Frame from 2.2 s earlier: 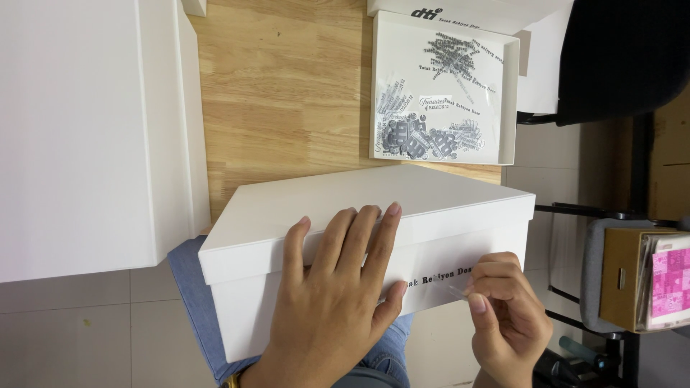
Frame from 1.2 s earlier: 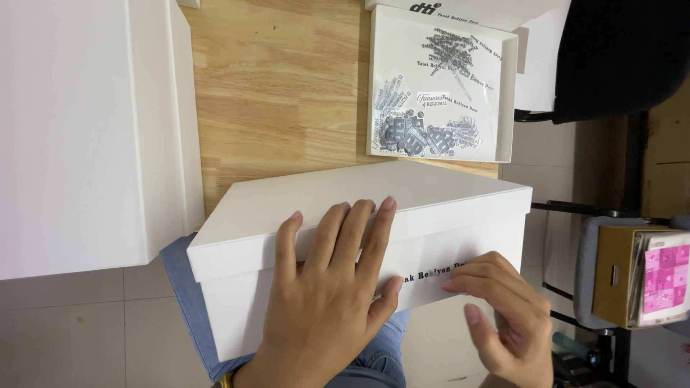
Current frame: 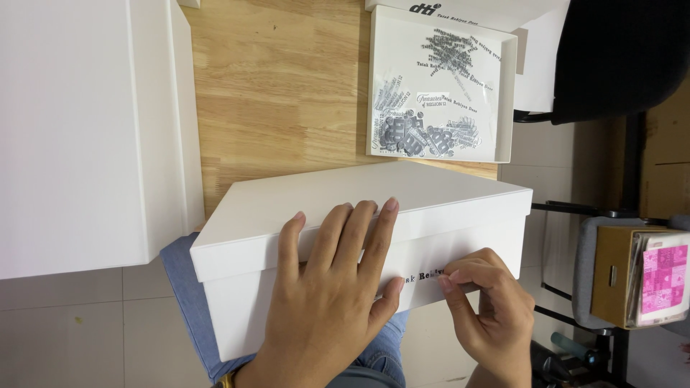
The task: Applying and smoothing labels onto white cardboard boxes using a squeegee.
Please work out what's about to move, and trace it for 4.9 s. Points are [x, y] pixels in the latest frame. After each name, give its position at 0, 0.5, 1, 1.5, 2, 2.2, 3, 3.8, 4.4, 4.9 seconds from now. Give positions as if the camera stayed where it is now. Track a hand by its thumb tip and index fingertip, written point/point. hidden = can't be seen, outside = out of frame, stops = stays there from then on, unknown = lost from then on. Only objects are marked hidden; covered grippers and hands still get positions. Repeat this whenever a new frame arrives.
white lidded cardboard box: [355, 247] [354, 248] [355, 247] [356, 247] [356, 248] [356, 248] [348, 234] [374, 208] [376, 213] [400, 211]
clear label transfer film: [441, 277] [440, 275] [441, 275] [443, 275] [446, 275] [447, 277] [444, 289] [435, 290] [443, 261] [446, 257]
left hand: [396, 270]/[390, 203] [395, 272]/[389, 205] [396, 271]/[390, 204] [399, 271]/[391, 204] [397, 270]/[391, 203] [398, 271]/[392, 204] [398, 264]/[386, 203] [401, 252]/[383, 201] [426, 246]/[432, 233] [447, 241]/[439, 252]
right hand: [447, 275]/[453, 281] [448, 271]/[452, 277] [450, 271]/[453, 278] [451, 272]/[456, 279] [453, 274]/[458, 282] [454, 273]/[460, 282] [435, 288]/[468, 289] [408, 289]/[456, 283] [417, 261]/[476, 248] [429, 271]/[480, 262]

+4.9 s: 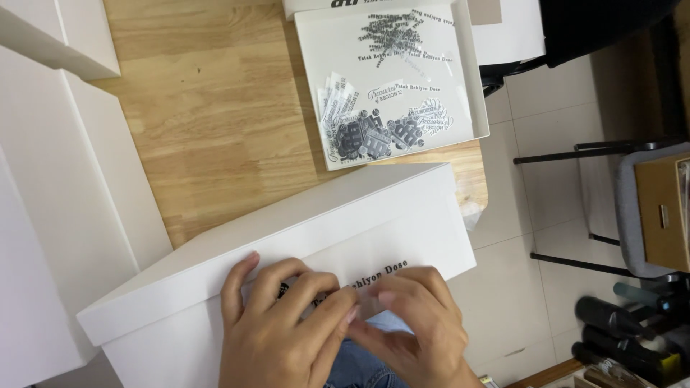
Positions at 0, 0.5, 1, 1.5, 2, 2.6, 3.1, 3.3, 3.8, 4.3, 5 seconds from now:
white lidded cardboard box: [291, 275] [298, 267] [285, 268] [262, 276] [253, 277] stops
orange squeegee with black edge: hidden hidden [518, 210] [404, 279] [401, 270] [398, 271] [397, 272] [397, 274] [394, 272] [394, 276] [396, 278]
clear label transfer film: [367, 305] [351, 300] [340, 299] hidden hidden hidden hidden hidden hidden hidden hidden
left hand: [346, 298]/[347, 308] [339, 303]/[347, 297] [329, 291]/[338, 297] [307, 284]/[327, 296] [298, 287]/[321, 292] [296, 288]/[318, 294] [296, 286]/[319, 293] [297, 286]/[319, 295] stops
right hand: [354, 321]/[399, 307] [454, 206]/[463, 196] [519, 229]/[541, 203] [376, 280]/[409, 219] [376, 272]/[390, 223] [371, 270]/[385, 226] [371, 273]/[385, 227] [368, 274]/[384, 230] [367, 270]/[378, 231] [365, 273]/[378, 234] [367, 272]/[380, 237]

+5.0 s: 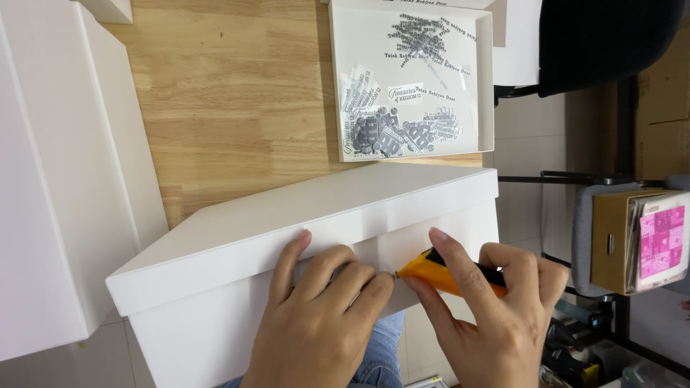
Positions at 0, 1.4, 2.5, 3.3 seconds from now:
white lidded cardboard box: [308, 263] [309, 268] [332, 274] [285, 256]
orange squeegee with black edge: [450, 274] [472, 272] hidden hidden
clear label transfer film: hidden hidden [404, 302] [393, 284]
left hand: [359, 274]/[376, 288] [364, 278]/[377, 296] [408, 307]/[393, 285] [343, 259]/[354, 280]
right hand: [414, 266]/[439, 232] [450, 269]/[491, 231] [391, 291]/[410, 286] [403, 265]/[404, 274]

